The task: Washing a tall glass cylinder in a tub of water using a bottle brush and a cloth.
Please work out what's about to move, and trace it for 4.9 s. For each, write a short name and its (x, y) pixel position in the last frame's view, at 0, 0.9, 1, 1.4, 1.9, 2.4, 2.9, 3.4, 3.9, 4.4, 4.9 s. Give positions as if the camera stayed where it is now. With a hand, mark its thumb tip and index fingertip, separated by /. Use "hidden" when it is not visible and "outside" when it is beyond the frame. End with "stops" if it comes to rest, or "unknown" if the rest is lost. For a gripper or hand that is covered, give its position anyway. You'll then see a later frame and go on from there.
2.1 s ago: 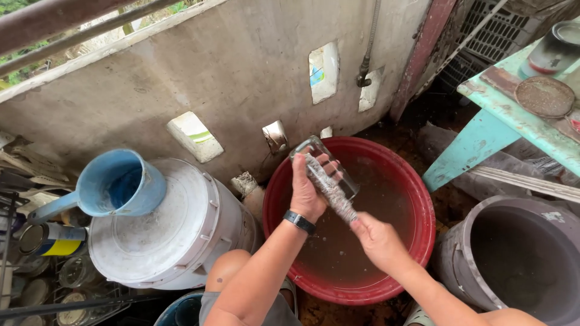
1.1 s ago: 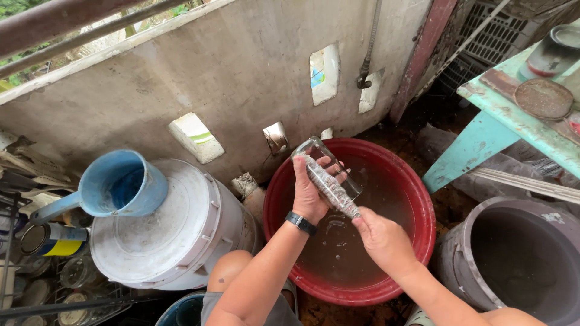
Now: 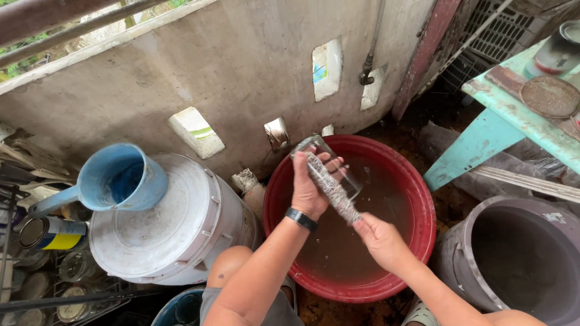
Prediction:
tall clear glass cylinder: (326, 169) (329, 174) (329, 170) (333, 171) (332, 173) (318, 165) (330, 171) (330, 172) (331, 173) (322, 172) (298, 159)
cloth-wrapped bottle brush: (349, 212) (358, 194) (347, 210) (363, 193) (362, 192) (364, 193) (366, 192) (363, 195) (365, 197) (356, 206) (376, 218)
left hand: (300, 151)/(314, 148) (292, 156)/(318, 146) (300, 157)/(317, 149) (293, 155)/(325, 145) (294, 157)/(323, 146) (284, 150)/(306, 142) (289, 157)/(318, 145) (288, 158)/(320, 150) (293, 158)/(322, 150) (283, 156)/(315, 148) (258, 150)/(280, 135)
right hand: (357, 223)/(349, 223) (367, 210)/(374, 195) (353, 223)/(348, 223) (370, 206)/(382, 201) (369, 206)/(380, 202) (377, 208)/(382, 195) (376, 207)/(383, 199) (372, 208)/(381, 209) (373, 210)/(383, 212) (365, 215)/(364, 219) (389, 229)/(400, 241)

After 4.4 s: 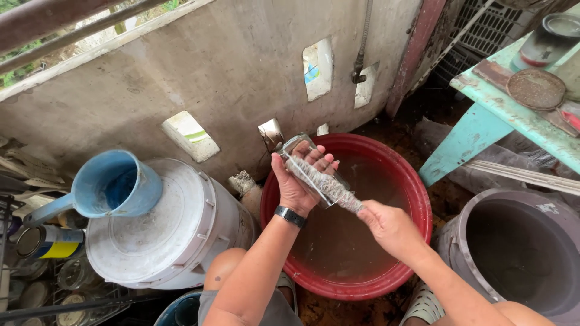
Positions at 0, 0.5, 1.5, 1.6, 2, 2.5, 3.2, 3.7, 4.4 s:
tall clear glass cylinder: (314, 170) (291, 158) (315, 167) (318, 169) (328, 176) (359, 204) (381, 217) (558, 235) (534, 266)
cloth-wrapped bottle brush: (350, 203) (371, 214) (488, 223) (484, 228) (481, 228) (484, 236) stops
left hand: (275, 155)/(307, 146) (250, 150)/(272, 135) (283, 147)/(301, 154) (288, 148)/(304, 156) (305, 153)/(312, 159) (352, 172)/(357, 173) (371, 191)/(376, 174) (353, 180)/(349, 167) (360, 187)/(356, 179)
right hand: (359, 211)/(358, 215) (383, 224)/(395, 236) (492, 239)/(493, 247) (486, 246)/(490, 251) (474, 248)/(509, 248) (391, 197)/(403, 170) (396, 193)/(394, 180) (540, 230)/outside (546, 238)/(524, 256)

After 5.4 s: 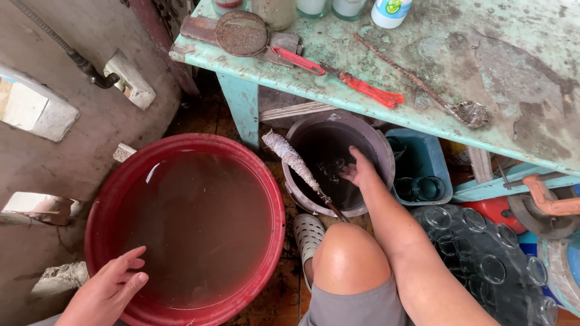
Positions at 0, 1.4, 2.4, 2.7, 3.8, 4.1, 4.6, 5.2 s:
tall clear glass cylinder: (339, 168) (378, 196) (338, 178) (334, 176) (379, 191) (403, 193) (398, 202) (385, 195)
left hand: (142, 277)/(143, 251) (99, 313)/(92, 289) (108, 303)/(102, 284) (110, 299)/(105, 278) (106, 305)/(97, 282) (104, 308)/(95, 284) (110, 311)/(100, 285) (112, 294)/(101, 272)
right hand: (350, 146)/(352, 156) (367, 172)/(397, 148) (348, 153)/(354, 163) (345, 151)/(353, 163) (384, 162)/(411, 153) (410, 160)/(434, 156) (397, 171)/(427, 159) (367, 179)/(388, 151)

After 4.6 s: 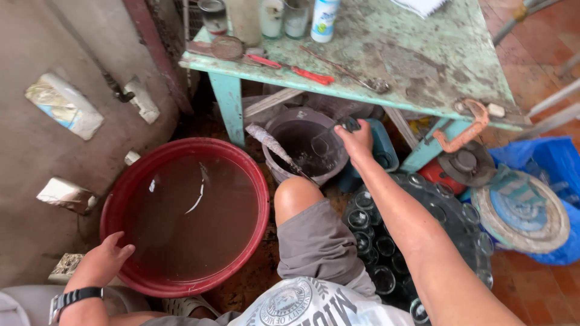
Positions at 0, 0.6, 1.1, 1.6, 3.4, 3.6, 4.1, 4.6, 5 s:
tall clear glass cylinder: (334, 137) (320, 135) (337, 136) (426, 186) (449, 235) (448, 234) stops
left hand: (131, 246)/(122, 233) (129, 244)/(119, 233) (126, 243)/(118, 231) (127, 243)/(118, 228) (132, 249)/(124, 234) (130, 249)/(123, 234) (134, 247)/(127, 232) (159, 237)/(154, 223) (173, 223)/(168, 209)
right hand: (337, 126)/(359, 120) (318, 134)/(330, 114) (343, 134)/(357, 116) (424, 186)/(438, 168) (440, 229)/(460, 225) (435, 230)/(458, 224) (436, 229)/(465, 219) (368, 175)/(367, 168) (315, 159)/(312, 155)

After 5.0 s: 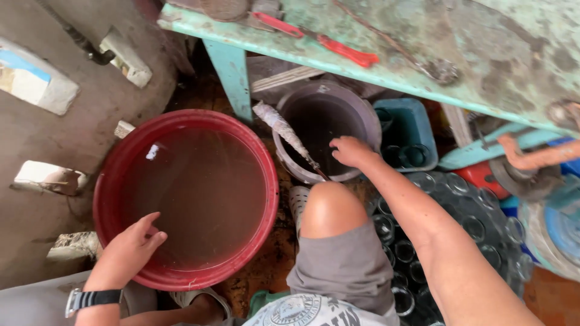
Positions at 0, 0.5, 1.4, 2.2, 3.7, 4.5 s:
tall clear glass cylinder: hidden hidden hidden (333, 140) (323, 128) (325, 129)
left hand: (162, 236)/(157, 215) (168, 233)/(162, 207) (183, 242)/(177, 219) (176, 242)/(172, 219) (178, 241)/(175, 223) (179, 245)/(173, 225)
right hand: (335, 152)/(331, 144) (319, 166)/(320, 158) (330, 159)/(330, 161) (340, 136)/(337, 139) (330, 127)/(326, 123) (338, 125)/(334, 124)

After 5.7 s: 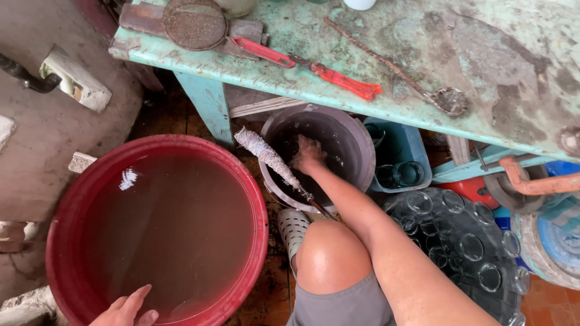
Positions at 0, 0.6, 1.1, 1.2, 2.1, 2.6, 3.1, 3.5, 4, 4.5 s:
tall clear glass cylinder: (306, 149) (312, 154) (325, 168) (332, 166) (260, 185) outside (133, 308) (100, 320) (108, 281) (115, 283)
knife with red-wrapped handle: (339, 80) (339, 80) (339, 80) (339, 80) (339, 80) (339, 80) (342, 65) (345, 40) (190, 202) (160, 233)
left hand: (156, 308)/(147, 282) (155, 313)/(149, 291) (158, 310)/(153, 279) (152, 311)/(145, 281) outside/(155, 294) (75, 320)/(133, 271) (95, 313)/(123, 280) outside/(98, 281) (60, 294)/(110, 257) (63, 295)/(114, 257)
right hand: (291, 162)/(299, 133) (305, 170)/(323, 139) (317, 179)/(338, 145) (322, 176)/(347, 141) (257, 216)/(265, 159) outside (337, 74)/(343, 60) (348, 55)/(356, 48) (188, 200)/(179, 187) (173, 238)/(148, 225)

